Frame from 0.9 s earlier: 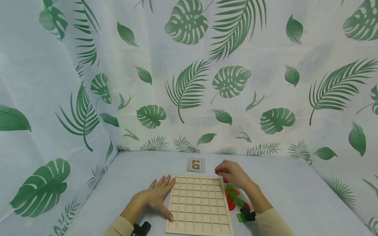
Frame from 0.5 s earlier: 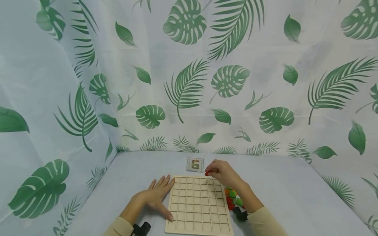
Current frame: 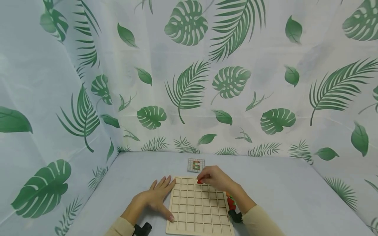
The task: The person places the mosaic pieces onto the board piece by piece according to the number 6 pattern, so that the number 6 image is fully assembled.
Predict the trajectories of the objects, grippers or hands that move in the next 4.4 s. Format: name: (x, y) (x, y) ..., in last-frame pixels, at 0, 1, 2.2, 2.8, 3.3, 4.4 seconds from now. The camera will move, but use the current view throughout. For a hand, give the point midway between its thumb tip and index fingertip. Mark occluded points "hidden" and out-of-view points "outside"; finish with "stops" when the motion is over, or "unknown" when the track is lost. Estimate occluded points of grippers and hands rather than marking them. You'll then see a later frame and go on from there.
red quarter-circle mosaic piece: (200, 181) (191, 187) stops
right hand: (205, 180) (197, 187) (197, 187) (210, 178) (225, 175) (243, 191)

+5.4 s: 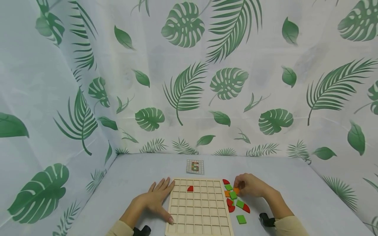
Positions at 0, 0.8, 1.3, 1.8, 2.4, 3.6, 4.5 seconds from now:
orange square mosaic piece: (237, 191) (234, 180) (228, 177) (212, 175) (201, 182) (197, 189) (197, 189)
right hand: (242, 191) (238, 180) (232, 178) (217, 176) (206, 182) (202, 189) (203, 189)

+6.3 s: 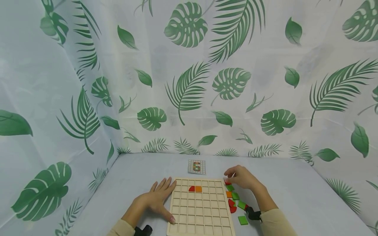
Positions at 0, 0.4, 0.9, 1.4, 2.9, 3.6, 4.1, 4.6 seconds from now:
red quarter-circle mosaic piece: (227, 182) (227, 182) (227, 180) (223, 178) (206, 187) (205, 189) stops
right hand: (231, 178) (231, 182) (232, 181) (228, 177) (210, 185) (210, 188) stops

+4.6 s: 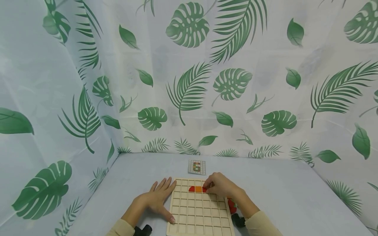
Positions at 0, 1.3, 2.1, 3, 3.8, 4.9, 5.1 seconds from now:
green square mosaic piece: (231, 189) (231, 189) (231, 189) (230, 188) (226, 179) (209, 179) (206, 181)
right hand: (211, 189) (223, 181) (230, 183) (237, 189) (231, 177) (214, 177) (211, 178)

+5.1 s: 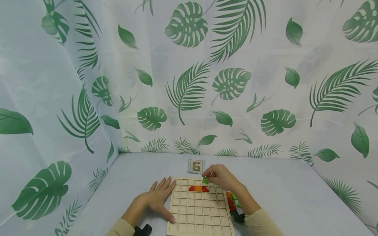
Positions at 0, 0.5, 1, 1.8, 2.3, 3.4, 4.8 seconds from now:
green square mosaic piece: (206, 180) (198, 185) (193, 192) (192, 193) stops
right hand: (210, 178) (202, 182) (198, 189) (196, 190) (196, 191) (197, 194) (214, 183)

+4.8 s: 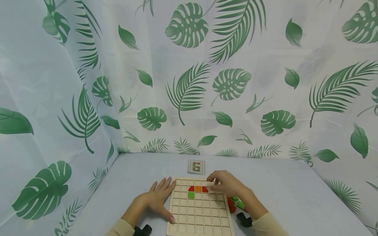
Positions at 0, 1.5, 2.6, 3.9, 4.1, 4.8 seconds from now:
orange square mosaic piece: hidden (228, 194) (227, 191) (218, 184) (213, 183) (201, 185)
right hand: (214, 184) (231, 191) (233, 192) (222, 181) (218, 181) (206, 181)

